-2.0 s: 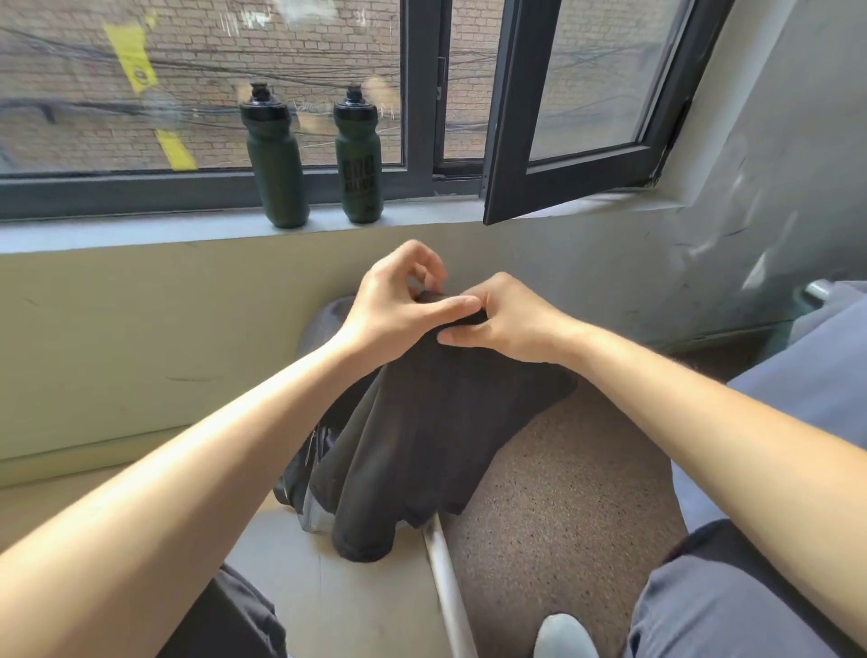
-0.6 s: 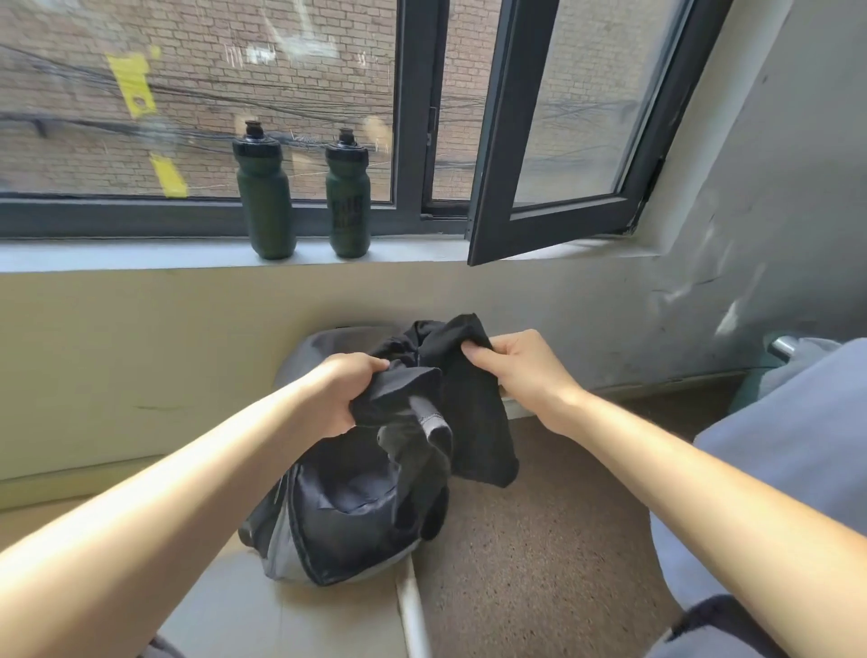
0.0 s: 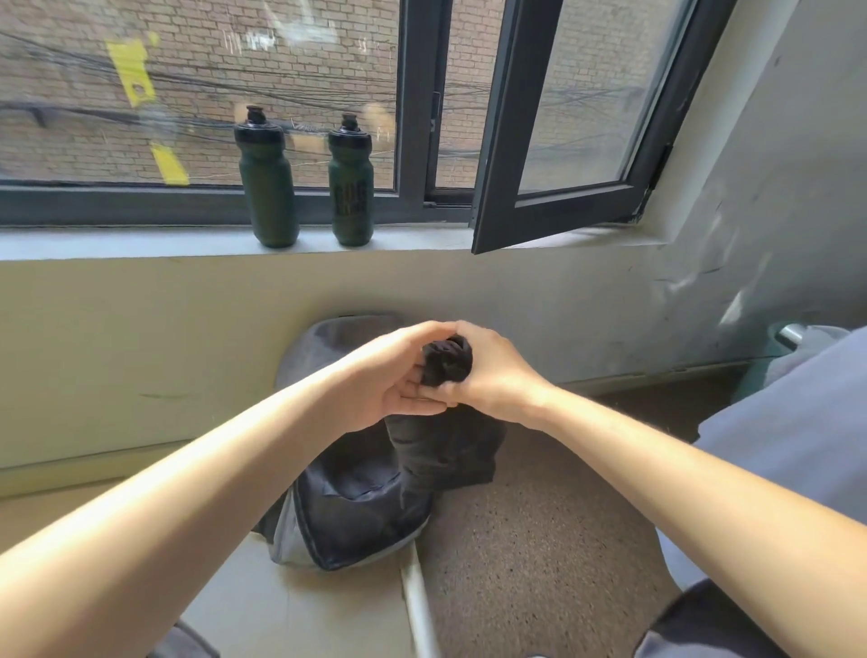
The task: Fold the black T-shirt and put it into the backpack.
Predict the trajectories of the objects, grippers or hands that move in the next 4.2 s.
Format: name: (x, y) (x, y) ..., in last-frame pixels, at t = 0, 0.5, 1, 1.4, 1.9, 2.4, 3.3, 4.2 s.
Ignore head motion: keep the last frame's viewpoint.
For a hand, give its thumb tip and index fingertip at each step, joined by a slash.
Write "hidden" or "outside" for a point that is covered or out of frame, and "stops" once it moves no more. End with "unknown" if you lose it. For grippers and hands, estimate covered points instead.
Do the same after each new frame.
black T-shirt: (444, 414) (452, 370) (461, 373) (404, 383) (398, 378) (418, 381) (390, 385) (370, 440)
left hand: (452, 332)/(454, 358) (425, 336)/(419, 315) (442, 372)/(440, 383) (378, 359)/(405, 367) (430, 357)/(402, 322) (406, 379)/(407, 329) (376, 409)/(384, 358) (358, 471)/(379, 425)
right hand: (419, 390)/(430, 345) (489, 321)/(469, 313) (503, 324)/(484, 302) (478, 395)/(416, 387) (458, 410)/(405, 390) (429, 413)/(438, 316) (410, 384)/(404, 367) (410, 498)/(429, 476)

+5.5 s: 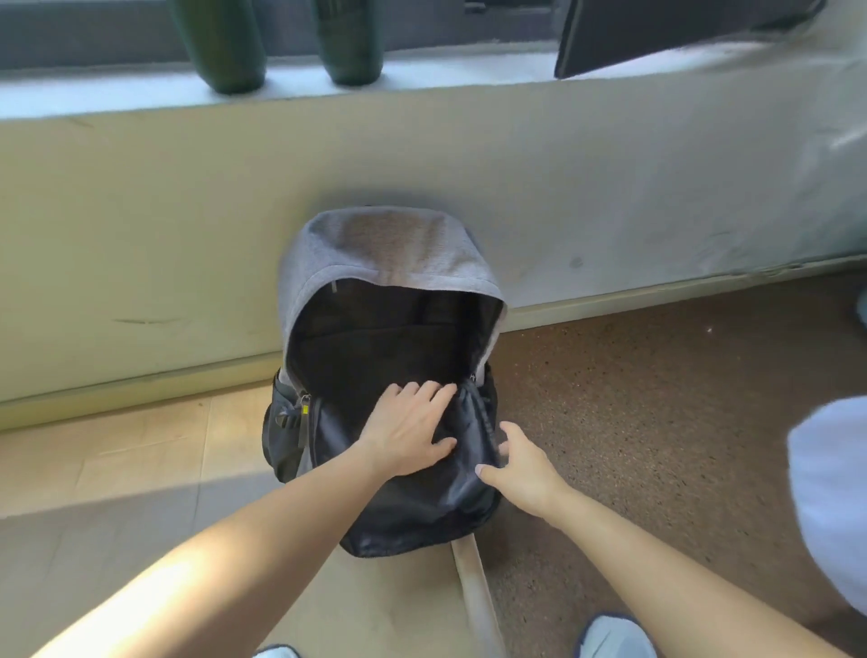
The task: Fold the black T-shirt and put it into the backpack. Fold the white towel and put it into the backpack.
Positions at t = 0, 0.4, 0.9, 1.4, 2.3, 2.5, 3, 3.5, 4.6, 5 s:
white towel: (833, 488) (833, 488) outside outside outside outside outside outside (505, 408) (435, 378)
left hand: (456, 435)/(451, 378) (601, 448)/(597, 434) outside outside outside outside outside outside (458, 369)/(401, 366) (361, 351)/(333, 367)
right hand: (478, 466)/(495, 425) (710, 463)/(690, 425) outside outside outside outside outside outside (606, 290)/(568, 303) (619, 274)/(568, 274)

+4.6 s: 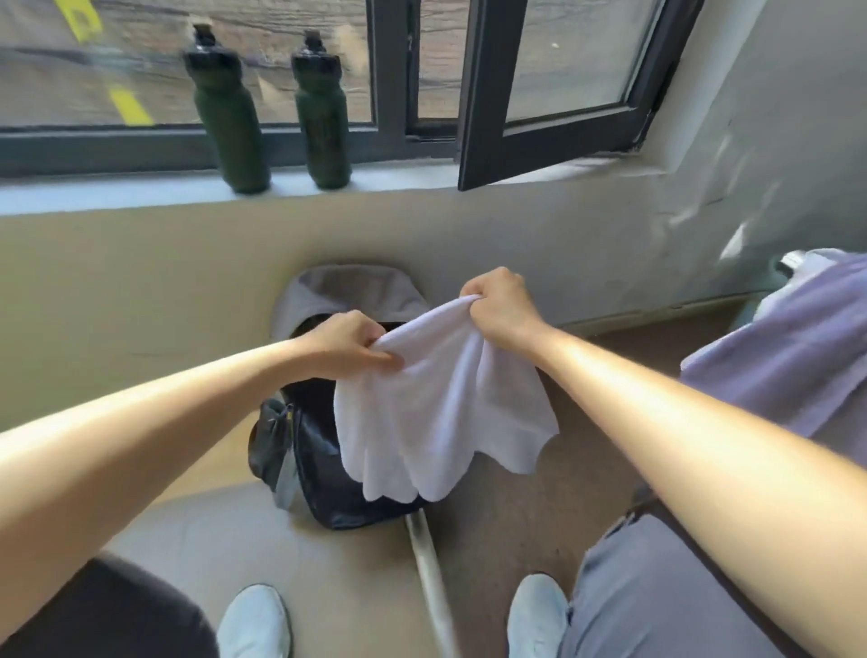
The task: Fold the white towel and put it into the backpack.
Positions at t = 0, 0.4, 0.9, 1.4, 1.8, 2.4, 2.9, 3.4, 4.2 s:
white towel: (440, 400) (390, 384) (387, 359) (371, 419) (400, 367) (425, 359) (422, 346) (394, 370) (420, 370)
left hand: (401, 363)/(365, 363) (338, 360)/(318, 371) (324, 301)/(321, 333) (381, 332)/(370, 352) (366, 358)/(353, 357) (394, 362)/(413, 346) (397, 337)/(372, 340) (376, 309)/(359, 313) (400, 334)/(397, 320)
right hand: (489, 313)/(467, 321) (506, 305)/(475, 306) (451, 320)/(470, 321) (386, 361)/(350, 343) (428, 320)/(418, 311) (449, 311)/(444, 298) (472, 302)/(466, 291) (474, 318)/(460, 315) (408, 283)/(401, 287)

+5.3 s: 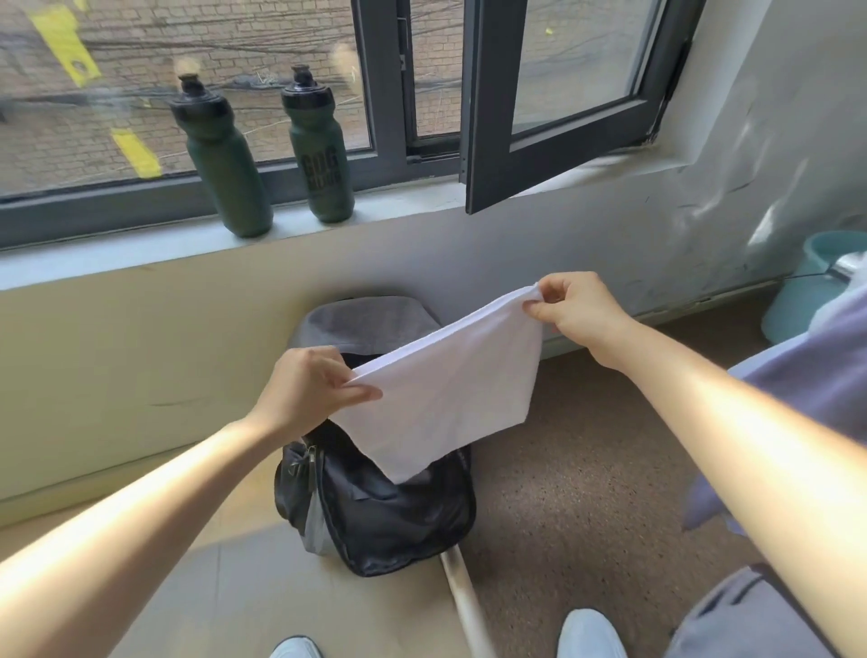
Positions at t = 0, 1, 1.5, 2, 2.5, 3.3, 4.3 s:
white towel: (450, 387) (395, 370) (413, 393) (415, 424) (396, 428) (427, 389) (455, 366)
left hand: (380, 394)/(357, 403) (308, 328)/(295, 338) (341, 323)/(331, 340) (400, 334)/(397, 351) (406, 334)/(409, 344) (387, 405)/(395, 423) (349, 377)/(355, 386)
right hand: (526, 301)/(526, 304) (488, 323)/(500, 331) (483, 306)/(487, 316) (412, 345)/(408, 351) (406, 348)/(399, 342) (450, 311)/(448, 319) (536, 278)/(556, 297)

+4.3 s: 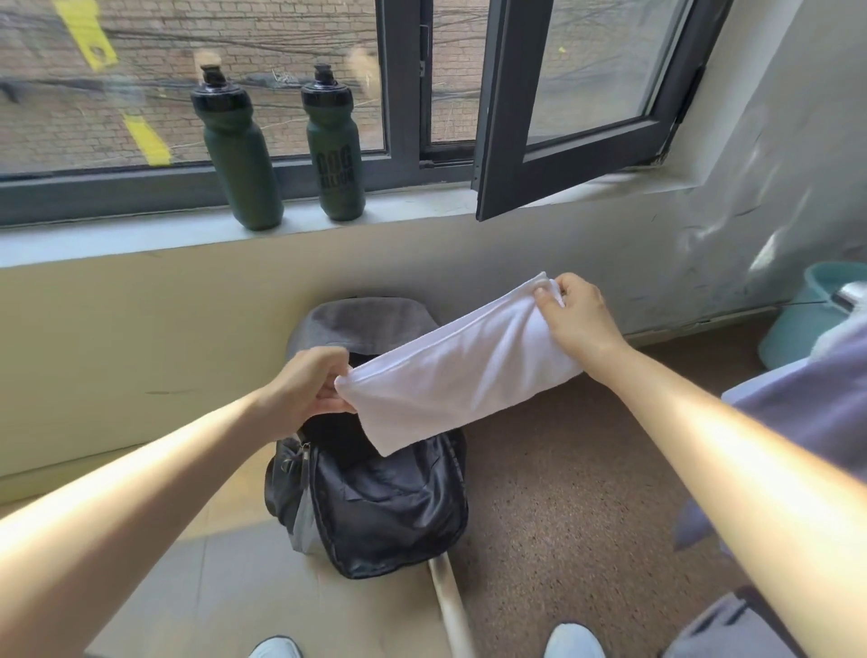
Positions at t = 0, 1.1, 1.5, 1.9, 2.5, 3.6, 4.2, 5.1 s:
white towel: (458, 369) (421, 388) (428, 388) (429, 384) (432, 370) (428, 360) (395, 395) (389, 417)
left hand: (351, 374)/(356, 383) (370, 320)/(363, 352) (396, 307)/(422, 347) (374, 323)/(372, 316) (415, 370)/(389, 343) (437, 385)/(427, 346) (401, 417)/(390, 361) (386, 443)/(401, 433)
right hand: (543, 286)/(562, 306) (473, 307)/(487, 330) (395, 338)/(411, 350) (439, 347)/(426, 331) (442, 341)/(454, 342) (438, 320)/(430, 316) (406, 370)/(405, 361) (417, 485)/(436, 463)

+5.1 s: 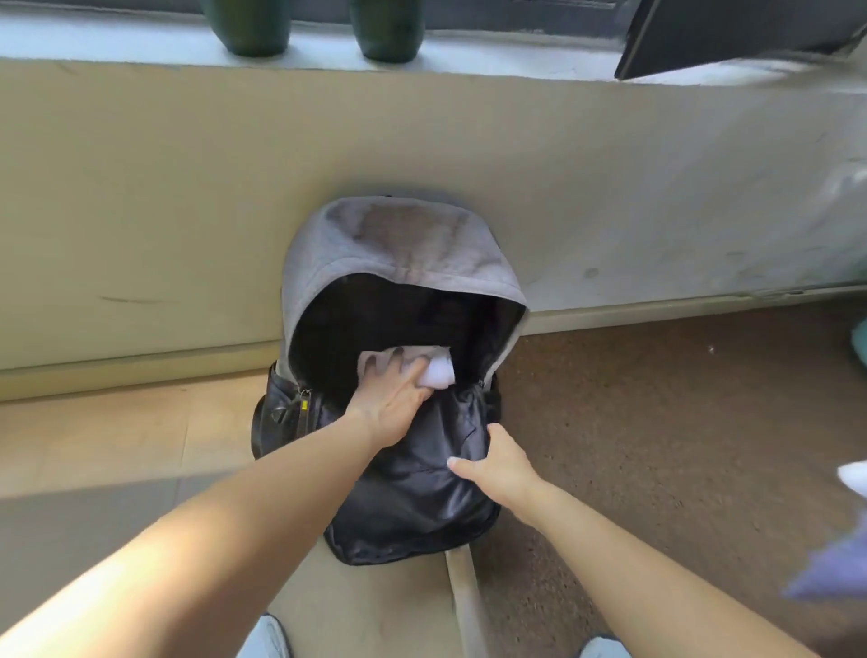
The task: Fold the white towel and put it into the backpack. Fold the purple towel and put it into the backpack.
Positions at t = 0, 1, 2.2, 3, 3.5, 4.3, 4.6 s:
white towel: (413, 366) (395, 407) (395, 407) (395, 407) (395, 407) (395, 407) hidden
purple towel: (833, 567) (833, 567) outside outside (723, 311) (481, 394) (424, 366)
left hand: (407, 398)/(426, 387) (380, 385)/(401, 404) outside outside outside (471, 228)/(481, 258) (352, 189)/(366, 208)
right hand: (446, 461)/(470, 433) (477, 465)/(505, 427) outside outside outside (610, 380)/(588, 366) (638, 395)/(625, 403)

